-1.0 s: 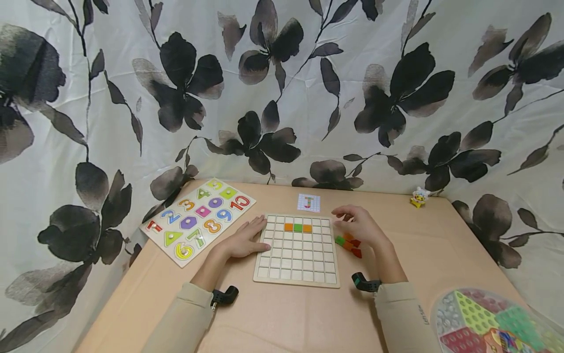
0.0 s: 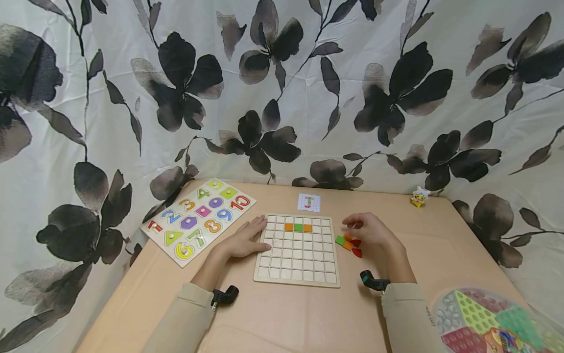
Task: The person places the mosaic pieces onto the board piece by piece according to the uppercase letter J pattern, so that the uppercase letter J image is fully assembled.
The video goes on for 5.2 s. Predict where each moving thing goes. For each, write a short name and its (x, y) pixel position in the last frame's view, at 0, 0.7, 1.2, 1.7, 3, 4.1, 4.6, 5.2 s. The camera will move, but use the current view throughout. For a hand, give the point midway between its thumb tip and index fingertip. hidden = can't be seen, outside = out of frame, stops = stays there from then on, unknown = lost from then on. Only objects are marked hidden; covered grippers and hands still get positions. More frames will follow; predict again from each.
orange square mosaic tile: (348, 237) (347, 236) (347, 235) (347, 236) (344, 231) (335, 220) (326, 219) (317, 220)
right hand: (344, 229) (345, 234) (345, 235) (344, 235) (343, 230) (336, 221) (327, 221) (317, 222)

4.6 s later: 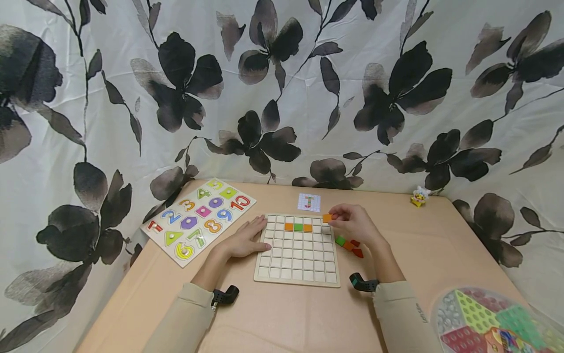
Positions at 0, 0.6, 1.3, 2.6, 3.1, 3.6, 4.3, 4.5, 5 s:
orange square mosaic tile: (327, 218) (317, 218) (309, 223) (299, 233) stops
right hand: (328, 220) (318, 221) (310, 226) (299, 235) stops

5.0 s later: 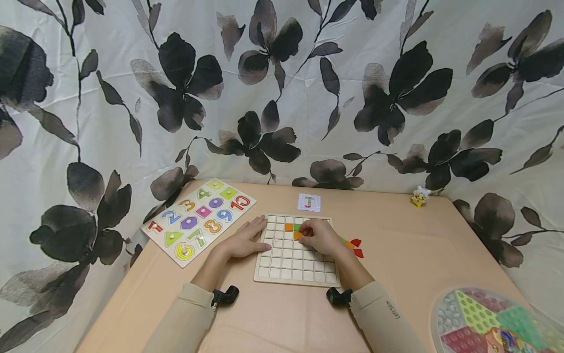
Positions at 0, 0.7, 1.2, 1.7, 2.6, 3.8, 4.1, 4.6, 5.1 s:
right hand: (297, 238) (300, 229) (306, 224) (312, 222) (329, 222) (337, 238) stops

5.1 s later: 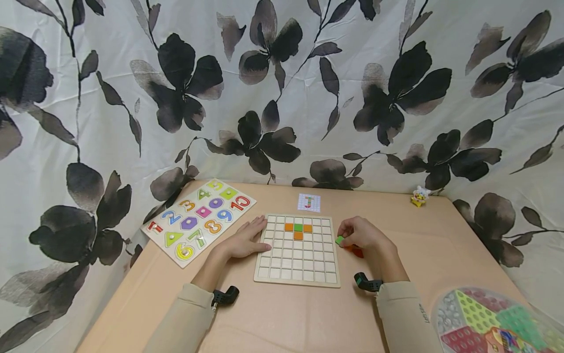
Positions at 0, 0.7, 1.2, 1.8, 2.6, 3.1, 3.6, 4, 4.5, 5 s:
green square mosaic tile: (340, 239) (340, 239) (338, 239) (335, 234) (325, 229) (318, 228) (308, 230) (305, 233) (300, 237) (299, 242)
right hand: (338, 242) (337, 241) (337, 238) (334, 232) (325, 230) (317, 230) (308, 234) (304, 236) (300, 240) (298, 245)

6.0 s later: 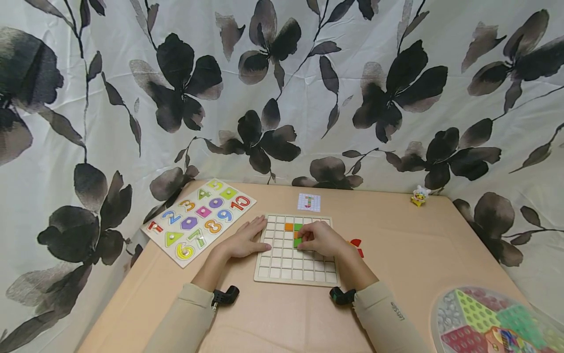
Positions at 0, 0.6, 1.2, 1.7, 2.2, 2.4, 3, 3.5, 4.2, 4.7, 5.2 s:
right hand: (296, 246) (296, 247) (296, 247) (296, 247) (297, 244) (300, 239) (309, 230) (320, 226) (337, 226) (343, 233) (345, 242)

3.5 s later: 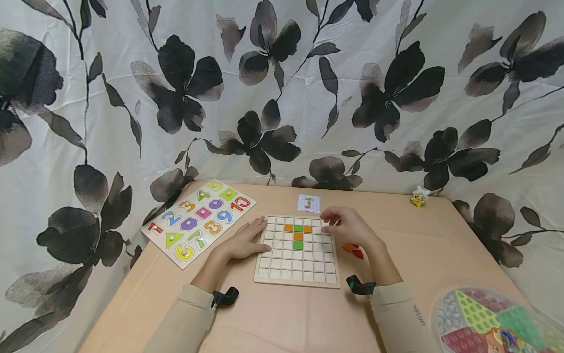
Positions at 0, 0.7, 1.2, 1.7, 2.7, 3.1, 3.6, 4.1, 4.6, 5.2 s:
right hand: (320, 226) (337, 226) (343, 233) (345, 242) (347, 247) (346, 248) (344, 248) (342, 249) (342, 249) (340, 242)

